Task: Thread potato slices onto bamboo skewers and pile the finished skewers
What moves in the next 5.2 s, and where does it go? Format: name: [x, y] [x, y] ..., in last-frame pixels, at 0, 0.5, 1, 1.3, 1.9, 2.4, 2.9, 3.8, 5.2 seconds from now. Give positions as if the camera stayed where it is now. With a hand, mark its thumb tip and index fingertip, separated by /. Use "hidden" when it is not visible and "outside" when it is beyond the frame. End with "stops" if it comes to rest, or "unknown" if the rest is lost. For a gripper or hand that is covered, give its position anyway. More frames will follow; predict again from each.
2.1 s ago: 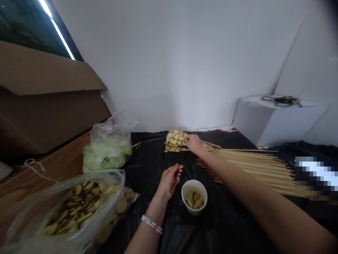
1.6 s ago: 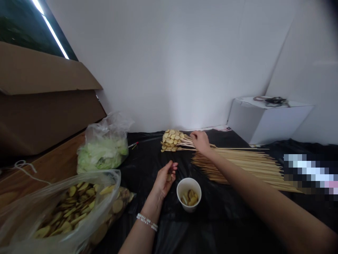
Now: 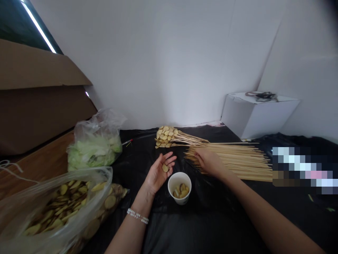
white paper cup: [180, 188] [180, 188] [182, 190] [185, 190] [184, 168] [186, 163] [182, 162] [181, 156] [175, 174]
handful of potato slices: [181, 190] [181, 190] hidden hidden hidden hidden hidden [171, 175] [169, 165]
left hand: [164, 155]/[172, 154] [177, 163]/[181, 164] [184, 187]/[190, 191] [185, 189]/[190, 194] [185, 171]/[187, 167] [187, 163]/[185, 159] [177, 158]/[178, 156] [170, 159]/[173, 159] [170, 147]/[170, 147]
right hand: [196, 155]/[197, 157] [197, 158]/[196, 160] [196, 157]/[196, 160] [196, 157]/[196, 160] [191, 162]/[197, 165] [188, 166]/[191, 161] [185, 166]/[189, 159] [186, 165]/[189, 155] [179, 183]/[181, 178]

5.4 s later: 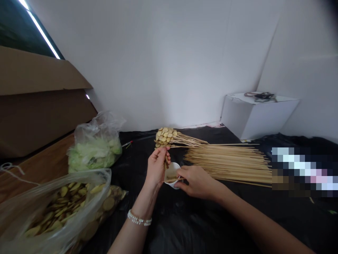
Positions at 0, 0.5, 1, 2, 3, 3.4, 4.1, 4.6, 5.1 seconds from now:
white paper cup: [173, 176] [174, 175] [174, 175] [172, 183] [173, 187] stops
bamboo skewer: hidden [214, 167] [216, 176] [218, 177] [221, 169] [221, 169] [220, 171] [222, 172] [213, 176]
handful of potato slices: [166, 162] [157, 168] [160, 167] [158, 167] [160, 170] [160, 171] [160, 170] [158, 168] [162, 169]
left hand: [168, 148]/[170, 149] [155, 156]/[158, 154] [155, 159]/[162, 154] [152, 159]/[160, 152] [158, 160]/[164, 155] [158, 160]/[164, 155] [158, 160]/[163, 156] [153, 162]/[159, 155] [155, 160]/[163, 154]
right hand: [176, 185]/[179, 181] [191, 157]/[190, 161] [189, 162]/[186, 166] [178, 177]/[184, 184] [208, 157]/[206, 161] [206, 163]/[204, 166] [204, 160]/[201, 159] [192, 158]/[189, 159] [171, 172]/[164, 167]

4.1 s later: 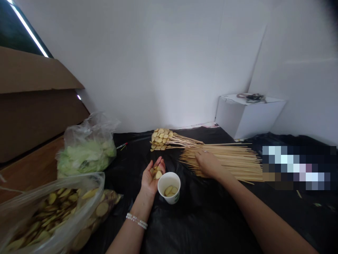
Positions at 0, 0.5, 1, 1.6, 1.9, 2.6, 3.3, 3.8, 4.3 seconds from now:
bamboo skewer: [216, 170] [217, 171] [209, 176] [214, 179] stops
potato slice: hidden hidden hidden [167, 164] [169, 160] [166, 161] stops
left hand: [154, 162]/[159, 157] [149, 163]/[155, 156] [151, 162]/[160, 156] [159, 160]/[167, 156] [160, 161]/[166, 158] [165, 162]/[166, 163] [162, 160]/[162, 160] [163, 161]/[163, 160] [165, 162]/[165, 161]
right hand: [200, 160]/[197, 159] [188, 158]/[185, 159] [168, 173]/[161, 169] [171, 163]/[169, 165] [174, 158]/[172, 159] [173, 160]/[172, 160] [177, 162]/[176, 163] stops

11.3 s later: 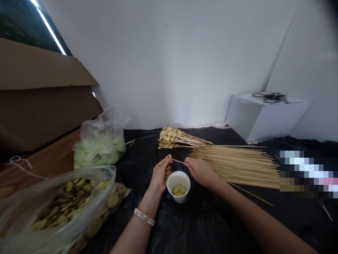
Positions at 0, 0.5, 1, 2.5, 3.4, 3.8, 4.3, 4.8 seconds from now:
bamboo skewer: [220, 181] [218, 180] [217, 179] [215, 178] [217, 176] [217, 177] [213, 177] [216, 176]
handful of potato slices: hidden hidden hidden hidden [161, 168] [166, 168] [170, 169] [171, 168]
potato slice: [169, 157] [169, 157] [170, 158] [177, 161] [180, 157] [178, 157] [173, 161] [176, 155]
left hand: [171, 157]/[170, 159] [172, 158]/[171, 159] [173, 158]/[173, 160] [180, 162]/[180, 164] [155, 162]/[163, 154] [160, 160]/[173, 156] [172, 159]/[182, 158] [171, 159]/[181, 159]
right hand: [185, 163]/[187, 166] [186, 164]/[186, 169] [186, 164]/[186, 168] [183, 164]/[183, 170] [185, 160]/[184, 164] [182, 164]/[180, 165] [176, 169]/[175, 170] [178, 164]/[179, 165]

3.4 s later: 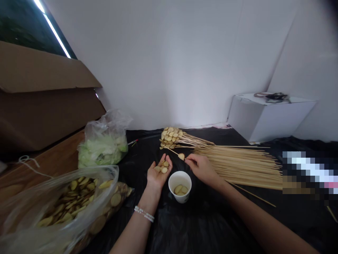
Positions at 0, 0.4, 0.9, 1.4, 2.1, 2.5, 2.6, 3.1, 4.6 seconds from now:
handful of potato slices: [162, 168] [168, 168] [171, 169] [173, 168] [173, 169] [170, 175] [167, 175] [161, 171] hidden
potato slice: [181, 157] [179, 157] [174, 161] [178, 155] [178, 155] [178, 154] [181, 153] [180, 160] [181, 164]
potato slice: hidden hidden hidden hidden [177, 161] [176, 161] [173, 158] [161, 156] [160, 156]
left hand: [157, 162]/[164, 154] [162, 160]/[174, 156] [174, 159]/[183, 158] [173, 159]/[183, 159] [176, 159]/[180, 163] [175, 161]/[176, 160] [172, 160]/[173, 157] [160, 156]/[160, 155] [162, 156]/[159, 155]
right hand: [187, 160]/[186, 165] [183, 164]/[182, 165] [178, 169]/[176, 170] [180, 164]/[181, 165] [180, 162]/[180, 163] [182, 162]/[180, 160] [185, 160]/[183, 159] [188, 163]/[184, 166] [189, 168]/[187, 174]

